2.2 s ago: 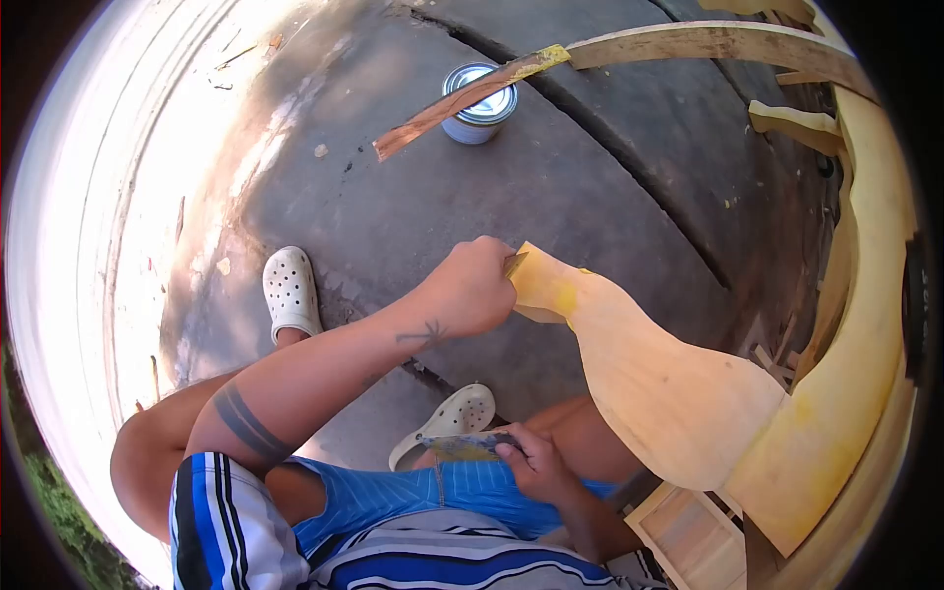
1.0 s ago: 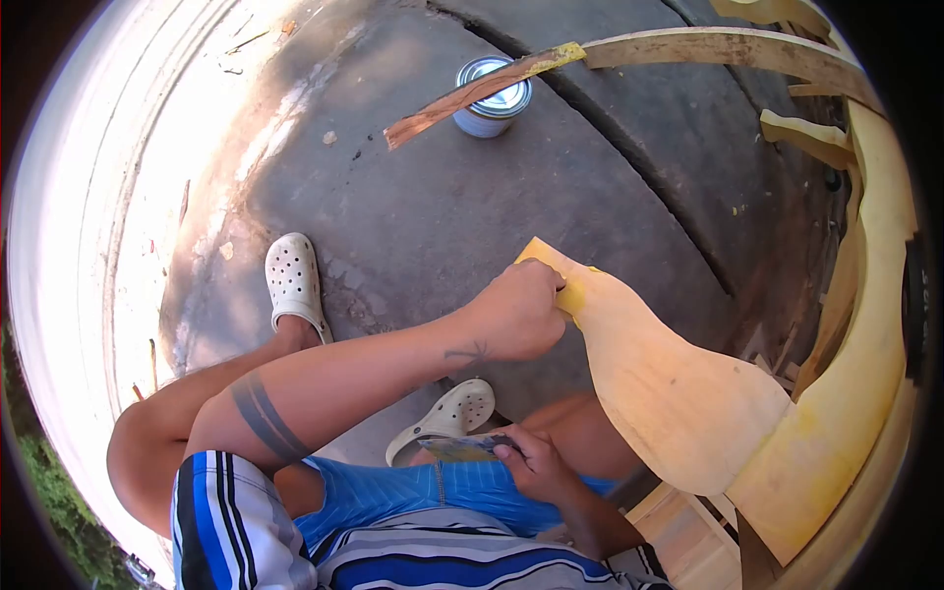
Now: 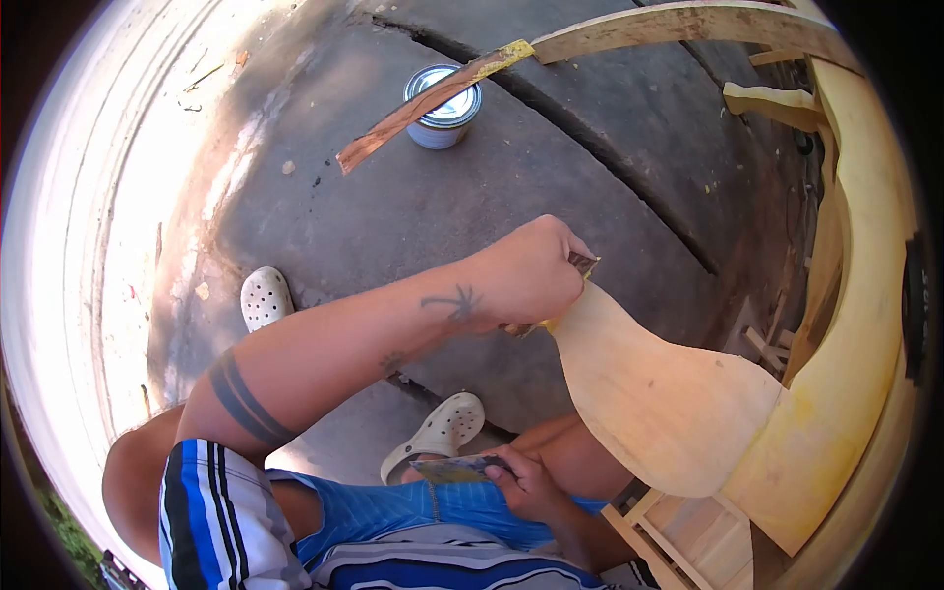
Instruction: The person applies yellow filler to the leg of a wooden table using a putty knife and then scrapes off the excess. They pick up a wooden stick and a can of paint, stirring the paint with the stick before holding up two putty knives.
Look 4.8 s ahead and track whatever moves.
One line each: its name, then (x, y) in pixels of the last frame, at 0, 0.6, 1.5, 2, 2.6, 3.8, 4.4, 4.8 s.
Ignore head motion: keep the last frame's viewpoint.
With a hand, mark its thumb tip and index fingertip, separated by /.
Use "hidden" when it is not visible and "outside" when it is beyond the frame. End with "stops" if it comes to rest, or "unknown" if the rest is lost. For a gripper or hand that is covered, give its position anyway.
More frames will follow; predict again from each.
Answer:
dark metal putty scraper with yellow edge: (558, 292) (492, 289) (486, 211) (583, 233) (484, 235) (491, 271) (508, 280) (513, 276)
gray metal putty scraper smeared with yellow filler: (457, 469) (452, 467) (438, 459) (421, 459) (414, 466) (435, 456) (438, 455) (446, 449)
left hand: (556, 292)/(589, 285) (500, 329)/(532, 284) (489, 201)/(523, 210) (604, 216)/(618, 239) (455, 239)/(501, 244) (470, 288)/(497, 245) (485, 306)/(511, 258) (508, 306)/(524, 269)
right hand: (485, 468)/(478, 458) (480, 469)/(473, 455) (467, 461)/(460, 451) (448, 468)/(437, 449) (440, 473)/(435, 461) (465, 458)/(459, 451) (466, 457)/(451, 438) (478, 447)/(467, 439)

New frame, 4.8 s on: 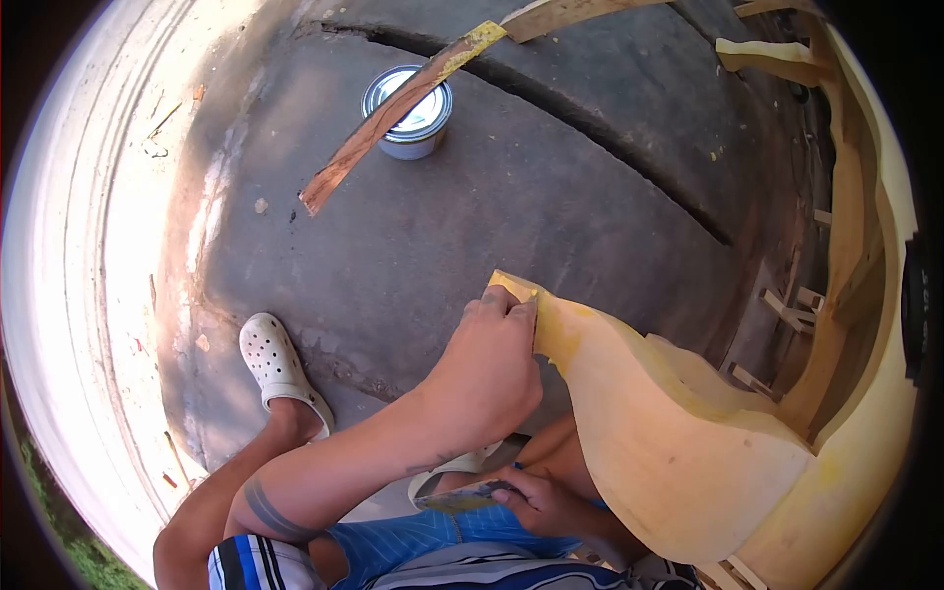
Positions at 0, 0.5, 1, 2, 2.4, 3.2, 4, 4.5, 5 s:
dark metal putty scraper with yellow edge: (512, 322) (517, 318) (519, 345) (546, 250) (485, 250) (520, 391) (548, 434) (553, 423) (570, 461)
left hand: (511, 357)/(525, 306) (507, 343)/(537, 305) (514, 341)/(563, 311) (587, 255)/(585, 264) (501, 251)/(518, 266) (524, 410)/(514, 367) (558, 457)/(547, 399) (561, 458)/(539, 395) (538, 509)/(558, 456)
right hand: (495, 492)/(484, 483) (491, 496)/(482, 488) (483, 499)/(471, 489) (481, 504)/(471, 491) (481, 498)/(473, 488) (494, 509)/(482, 502) (477, 498)/(462, 489) stops

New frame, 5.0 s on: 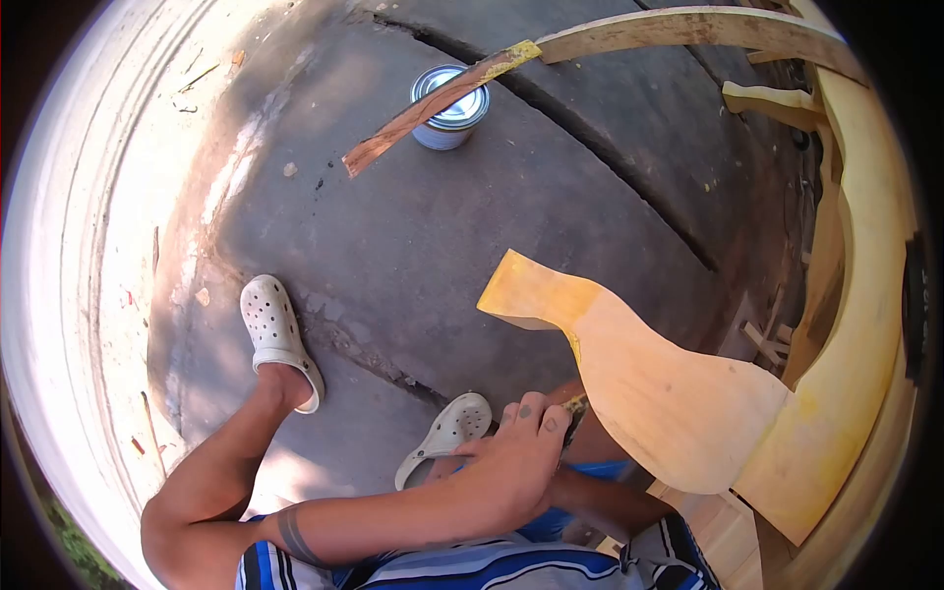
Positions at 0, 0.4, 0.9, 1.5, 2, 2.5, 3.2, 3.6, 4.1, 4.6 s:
dark metal putty scraper with yellow edge: (571, 412) (560, 365) (566, 390) (572, 349) (575, 314) (546, 298) (564, 311) (562, 314) (559, 318) (685, 409)
gray metal putty scraper smeared with yellow filler: hidden hidden hidden (453, 456) (457, 457) (462, 461) (482, 461) (471, 463) (463, 451) (452, 454)
left hand: (538, 460)/(561, 406) (534, 393)/(586, 346) (537, 413)/(594, 349) (557, 363)/(600, 337) (582, 318)/(609, 306) (545, 289)/(568, 287) (562, 294)/(582, 289) (692, 401)/(684, 374) (556, 315)/(589, 305) (655, 418)/(701, 389)
right hand: (472, 463)/(459, 450) (475, 464)/(461, 450) (476, 462)/(466, 449) (479, 462)/(471, 450) (487, 464)/(479, 452) (491, 463)/(483, 452) (506, 462)/(499, 451) (500, 464)/(490, 450) (490, 452)/(482, 440) (481, 456)/(474, 442)

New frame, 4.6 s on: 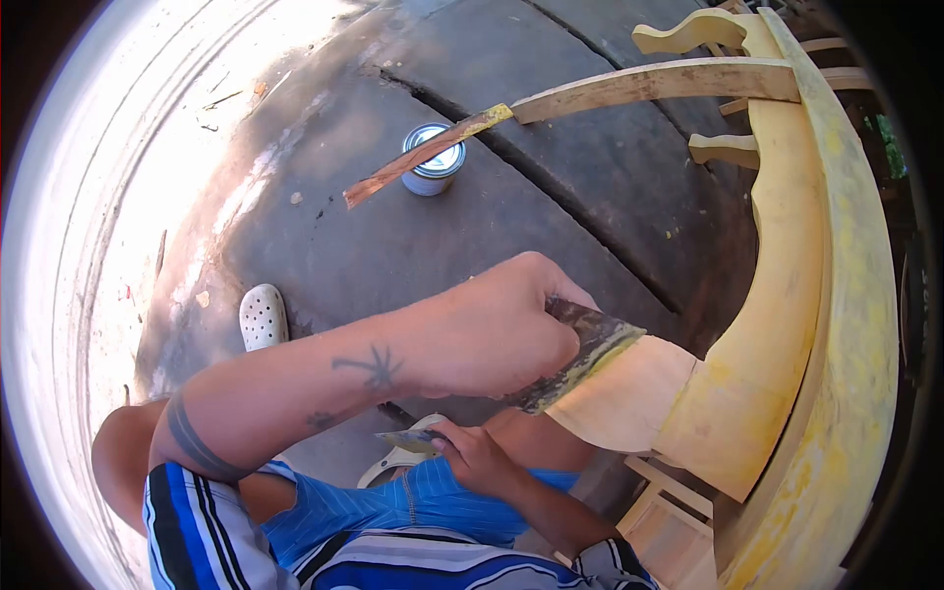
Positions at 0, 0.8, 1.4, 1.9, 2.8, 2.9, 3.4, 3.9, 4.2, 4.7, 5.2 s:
dark metal putty scraper with yellow edge: (578, 351) (506, 325) (546, 340) (498, 314) (527, 425) (492, 333) (532, 385) (457, 345) (492, 363) (482, 349) (546, 366)
gray metal putty scraper smeared with yellow filler: (411, 440) (416, 446) (411, 443) (408, 441) (398, 437) (397, 436) (397, 447) (396, 456) (406, 447) (400, 439) (410, 432)
left hand: (548, 350)/(596, 342) (505, 313)/(531, 316) (523, 360)/(555, 328) (480, 326)/(520, 309) (493, 440)/(560, 386) (469, 356)/(512, 331) (511, 414)/(537, 360) (432, 373)/(475, 329) (469, 372)/(517, 355) (472, 349)/(519, 330) (529, 380)/(579, 352)
right hand: (436, 443)/(431, 431) (441, 451)/(435, 438) (437, 441)/(429, 426) (431, 442)/(423, 430) (419, 441)/(408, 423) (418, 438)/(410, 426) (431, 443)/(423, 429) (421, 458)/(411, 446) (426, 449)/(420, 437) (420, 439)/(413, 428) (431, 432)/(425, 422)

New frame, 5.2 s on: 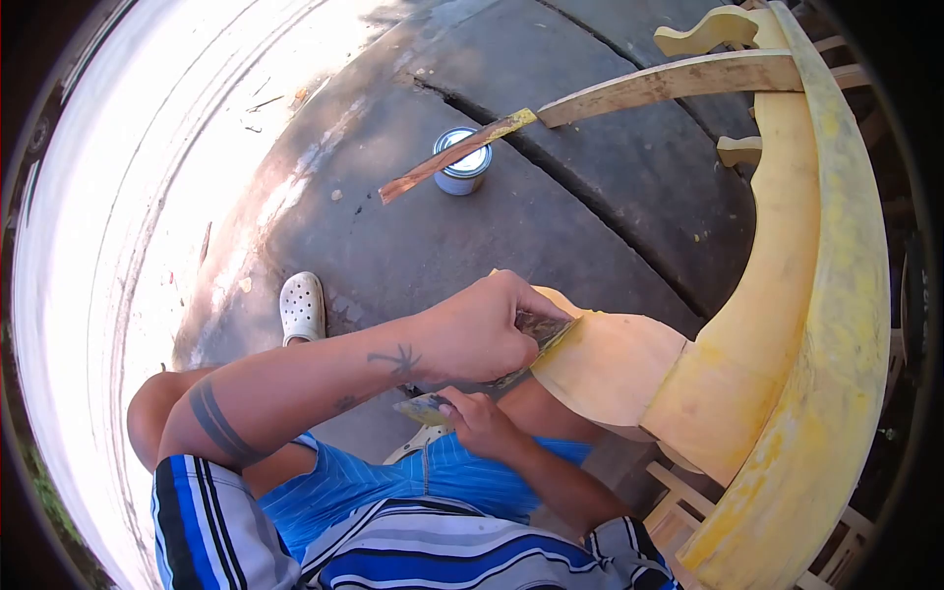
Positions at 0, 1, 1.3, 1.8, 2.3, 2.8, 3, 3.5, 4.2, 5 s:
dark metal putty scraper with yellow edge: (538, 339) (574, 258) (562, 251) (526, 139) (567, 245) (604, 249) (619, 258) (515, 232) (570, 157) (626, 322)
gray metal putty scraper smeared with yellow filler: (426, 407) (442, 402) (424, 378) (431, 306) (350, 332) (390, 399) (441, 382) (570, 328) (564, 293) (422, 458)
left hand: (520, 349)/(572, 330) (596, 251)/(610, 281) (582, 244)/(598, 270) (513, 124)/(551, 135) (586, 240)/(595, 269) (624, 228)/(636, 262) (640, 234)/(651, 276) (441, 234)/(575, 258) (475, 124)/(572, 207) (572, 320)/(607, 373)
right hand: (446, 409)/(442, 400) (458, 400)/(456, 389) (445, 383)/(447, 371) (454, 333)/(464, 314) (351, 375)/(380, 361) (390, 457)/(420, 433) (450, 437)/(473, 409) (571, 384)/(596, 350) (572, 343)/(576, 323) (401, 508)/(440, 501)

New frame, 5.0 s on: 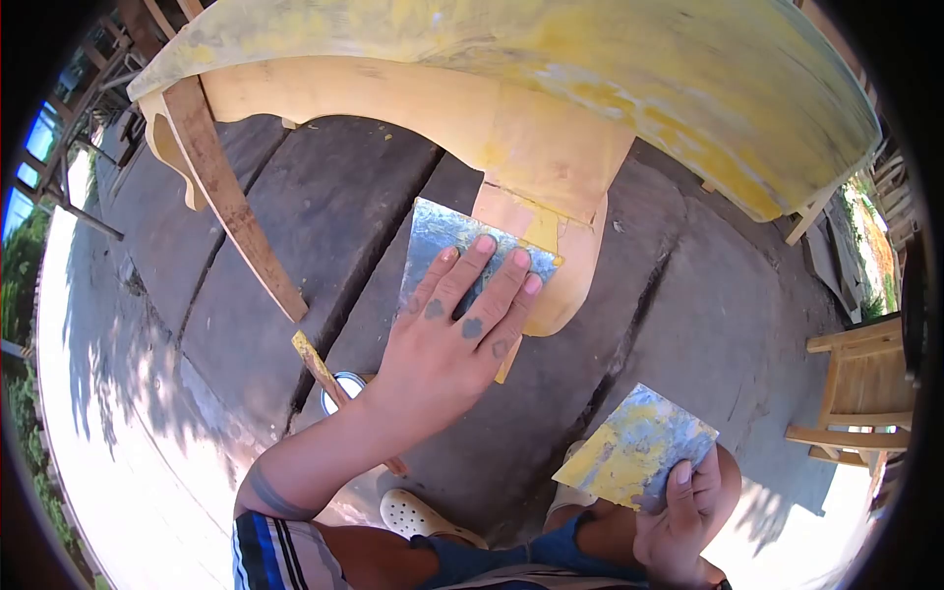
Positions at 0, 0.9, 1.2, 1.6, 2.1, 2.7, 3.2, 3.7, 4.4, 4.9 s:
dark metal putty scraper with yellow edge: (469, 268) (519, 252) (458, 253) (514, 271) (446, 229) hidden hidden (590, 238) (582, 272) (480, 235)
gray metal putty scraper smeared with yellow filler: (639, 450) (632, 452) (641, 455) (630, 459) (628, 453) (606, 459) (610, 460) (613, 478) (583, 498) (564, 510)
left hand: (478, 328)/(528, 283) (524, 324)/(591, 262) (453, 341)/(537, 279) (503, 345)/(587, 280) (454, 286)/(517, 250) (415, 201)/(503, 187) (469, 180)/(528, 187) (478, 219)/(563, 223) (593, 362)/(598, 321) (431, 295)/(527, 252)
right hand: (689, 467)/(684, 423) (690, 463)/(673, 424) (694, 469)/(684, 423) (685, 469)/(675, 422) (678, 468)/(675, 423) (658, 468)/(652, 429) (664, 468)/(652, 432) (668, 487)/(652, 450) (594, 493)/(586, 475) (604, 510)/(599, 503)

